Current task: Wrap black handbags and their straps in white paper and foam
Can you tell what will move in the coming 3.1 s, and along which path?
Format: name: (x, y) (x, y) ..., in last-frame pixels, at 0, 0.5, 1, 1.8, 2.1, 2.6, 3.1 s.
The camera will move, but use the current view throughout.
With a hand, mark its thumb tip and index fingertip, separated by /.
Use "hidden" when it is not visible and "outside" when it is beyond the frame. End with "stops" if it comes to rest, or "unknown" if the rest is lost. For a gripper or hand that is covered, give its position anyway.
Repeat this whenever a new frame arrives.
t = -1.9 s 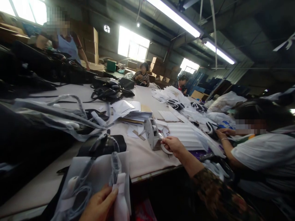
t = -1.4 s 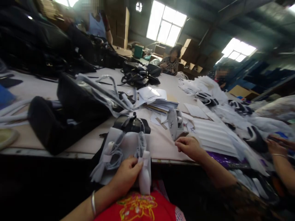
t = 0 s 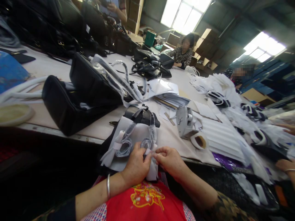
strap bundle wrapped in white foam: (152, 161) (153, 163) (155, 162) (155, 160) (155, 160) (158, 158) (155, 155)
left hand: (149, 153)/(151, 156) (155, 154)/(156, 159) (156, 156)/(159, 159) (152, 160)/(153, 158) (154, 161)/(151, 164) (160, 157)/(159, 155) (154, 154)/(153, 143)
right hand: (153, 155)/(153, 156) (155, 156)/(157, 158) (159, 154)/(156, 158) (156, 153)/(155, 160) (156, 154)/(154, 159) (160, 154)/(155, 155) (157, 163)/(154, 158)

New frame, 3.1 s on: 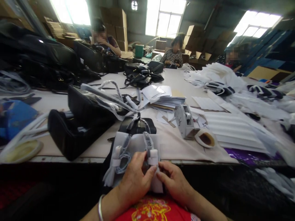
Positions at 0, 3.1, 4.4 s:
black flap handbag: (134, 153) (136, 155) (148, 160)
left hand: (151, 165)/(149, 153) (107, 159)/(103, 171) (165, 138)/(160, 132)
right hand: (157, 174)/(154, 168) (121, 183)/(119, 161) (173, 142)/(172, 137)

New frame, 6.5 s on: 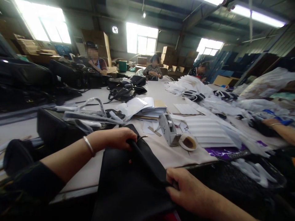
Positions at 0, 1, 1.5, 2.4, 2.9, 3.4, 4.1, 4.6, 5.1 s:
black flap handbag: (131, 181) (131, 175) (130, 175) (131, 175) (133, 176) (130, 175) (125, 179) (130, 178) (128, 176)
left hand: (129, 149)/(135, 146) (140, 143)/(140, 142) (134, 138)/(135, 141) (143, 143)/(141, 145) (149, 139)/(145, 130) (149, 133)/(148, 130) (109, 180)/(103, 183) (122, 174)/(125, 156) (145, 183)/(145, 154)
right hand: (173, 191)/(173, 189) (143, 143)/(141, 143) (144, 143)/(141, 144) (145, 140)/(142, 142) (150, 138)/(150, 143) (153, 164)/(156, 170) (157, 173)/(156, 170) (159, 175)/(159, 170) (150, 145)/(153, 152)

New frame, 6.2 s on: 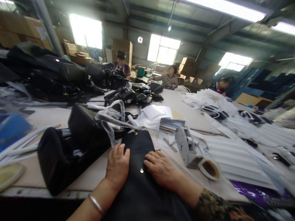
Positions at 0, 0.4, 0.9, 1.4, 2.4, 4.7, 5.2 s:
black flap handbag: (141, 181) (146, 164) (137, 179) stops
white tissue paper sheet: (148, 122) (148, 122) (142, 131) (154, 179) (142, 184) (144, 177) (144, 177)
white foam rod: hidden hidden hidden hidden hidden (232, 155) (130, 151)
left hand: (125, 157)/(130, 151) (143, 191)/(150, 166) (146, 186)/(145, 160) (132, 166)/(128, 151) (132, 169)/(135, 153) (147, 181)/(148, 162) (149, 192)/(147, 162)
right hand: (149, 167)/(143, 159) (160, 139)/(157, 131) (152, 145)/(147, 142) outside/(127, 215) (142, 219)/(138, 182) (245, 142)/(232, 138) (133, 150)/(127, 150)

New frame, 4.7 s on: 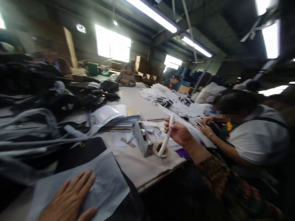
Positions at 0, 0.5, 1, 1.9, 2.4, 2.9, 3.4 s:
white tissue paper sheet: (85, 190) (85, 190) (85, 190) (87, 210) (90, 203) (94, 201) (94, 199)
white foam rod: (167, 136) (60, 182) (64, 182) (83, 174) (83, 175) (66, 186) (68, 181)
left hand: (92, 207)/(95, 180) outside/(90, 183) (80, 199)/(82, 185) (84, 191)/(83, 176) (87, 191)/(81, 176) (87, 190)/(82, 177) (93, 188)/(83, 175)
right hand: (171, 123)/(166, 122) (66, 178)/(56, 183) (75, 178)/(81, 179) (100, 165)/(97, 167) (97, 164)/(97, 168) (75, 177)/(68, 181) (76, 172)/(76, 175)

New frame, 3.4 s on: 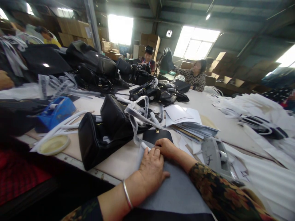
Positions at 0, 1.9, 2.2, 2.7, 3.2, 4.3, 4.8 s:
black flap handbag: (168, 184) (172, 194) (168, 204) (159, 211) (155, 214) (167, 209) (160, 210)
white tissue paper sheet: (171, 183) (170, 179) (164, 187) (160, 192) (162, 192) (170, 196) (169, 199)
left hand: (170, 174)/(163, 156) (172, 172)/(167, 154) (168, 179)/(167, 156) (149, 179)/(146, 160) (148, 186)/(141, 167) outside/(172, 197) outside/(170, 202)

